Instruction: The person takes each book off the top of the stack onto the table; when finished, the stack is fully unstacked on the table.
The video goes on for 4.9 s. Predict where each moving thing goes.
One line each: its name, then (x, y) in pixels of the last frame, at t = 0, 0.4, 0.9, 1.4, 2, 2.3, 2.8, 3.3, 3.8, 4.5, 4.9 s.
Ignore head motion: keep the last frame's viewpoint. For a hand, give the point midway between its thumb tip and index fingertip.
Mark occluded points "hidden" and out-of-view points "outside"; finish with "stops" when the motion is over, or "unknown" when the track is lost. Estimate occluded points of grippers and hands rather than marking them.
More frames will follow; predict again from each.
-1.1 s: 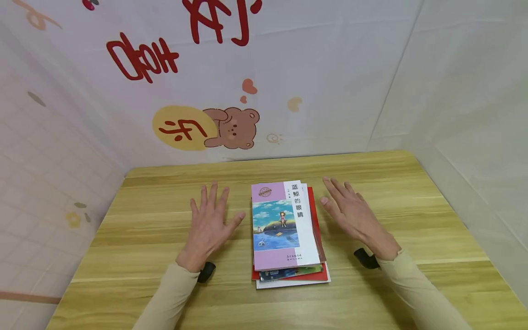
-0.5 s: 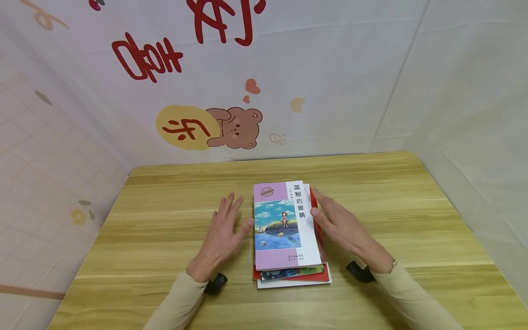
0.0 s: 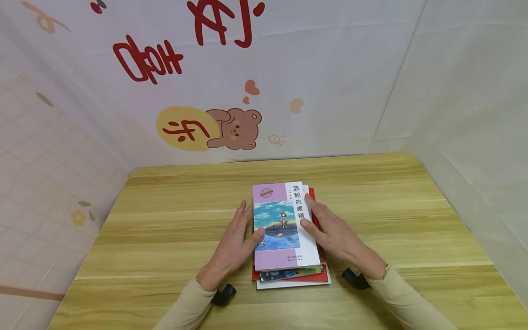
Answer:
pink and white book: (285, 225) (287, 225) (294, 223) (302, 221) (309, 218) (310, 218) (321, 210) (340, 198) (369, 190) (391, 181) (400, 179)
right hand: (304, 210) (301, 214) (308, 212) (316, 210) (323, 209) (328, 207) (341, 196) (361, 186) (392, 178) (415, 170) (423, 167)

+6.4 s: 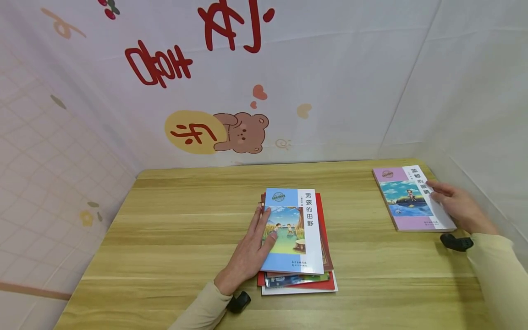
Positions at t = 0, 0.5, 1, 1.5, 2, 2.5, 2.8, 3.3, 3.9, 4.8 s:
blue and white book: (293, 230) (293, 230) (293, 230) (293, 230) (293, 230) (293, 230) (293, 230) (301, 233) (305, 233) (315, 234)
right hand: (436, 186) (434, 185) (420, 188) (388, 196) (355, 208) (330, 216) (326, 220) (323, 223) (318, 224) (330, 225)

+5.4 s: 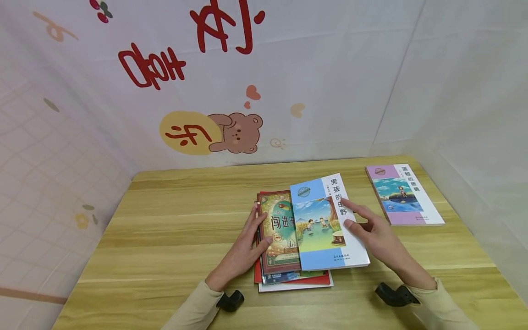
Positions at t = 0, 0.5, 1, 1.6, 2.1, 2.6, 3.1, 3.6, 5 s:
blue and white book: (328, 221) (339, 211) (349, 201) (351, 189) (348, 189) stops
right hand: (345, 212) (361, 202) (374, 190) (376, 179) (369, 178) (368, 178) (368, 182) (370, 182) (324, 202)

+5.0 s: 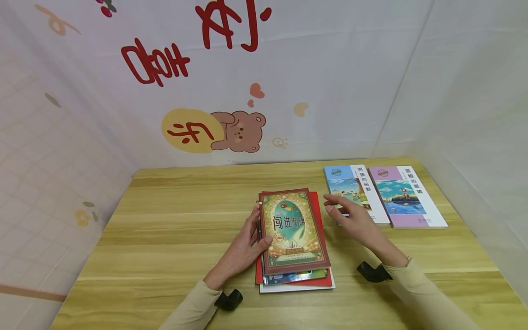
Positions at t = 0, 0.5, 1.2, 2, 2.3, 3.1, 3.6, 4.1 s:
brown book with ornate gold cover: (291, 229) (291, 229) (296, 229) (301, 229) (309, 230) (341, 235) (361, 243) (378, 249)
right hand: (327, 203) (316, 206) (310, 208) (316, 207) (325, 207) (363, 211) (384, 218) (400, 225)

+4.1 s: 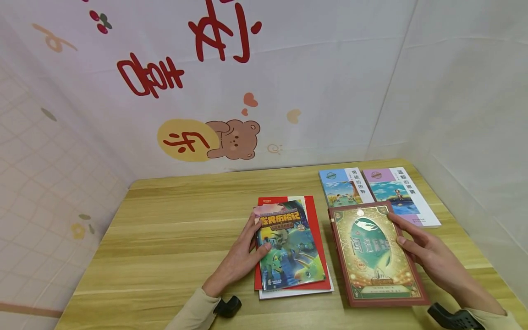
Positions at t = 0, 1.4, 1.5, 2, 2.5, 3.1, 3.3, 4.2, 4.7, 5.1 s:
brown book with ornate gold cover: (375, 252) (380, 269) (380, 270) (380, 271) stops
colorful dinosaur comic book: (290, 244) (290, 244) (290, 244) (290, 244) (290, 244) (290, 244) (290, 244) (280, 243) (274, 243) (271, 244)
right hand: (395, 227) (398, 245) (397, 247) (400, 245) (384, 225) (337, 214) (328, 215) (310, 222) (309, 226) (309, 227)

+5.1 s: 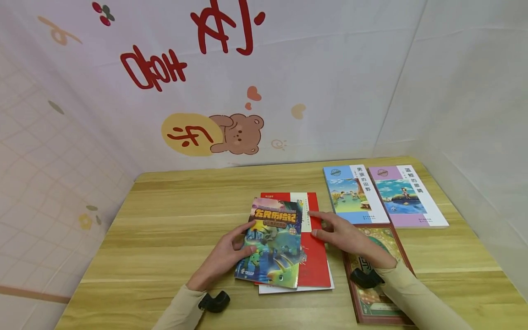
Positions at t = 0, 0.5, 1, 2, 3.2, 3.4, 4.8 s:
colorful dinosaur comic book: (271, 240) (260, 241) (251, 237) (220, 217) (180, 206) (175, 207) (168, 212)
left hand: (255, 236) (243, 234) (231, 231) (194, 214) (154, 205) (150, 205) (145, 209)

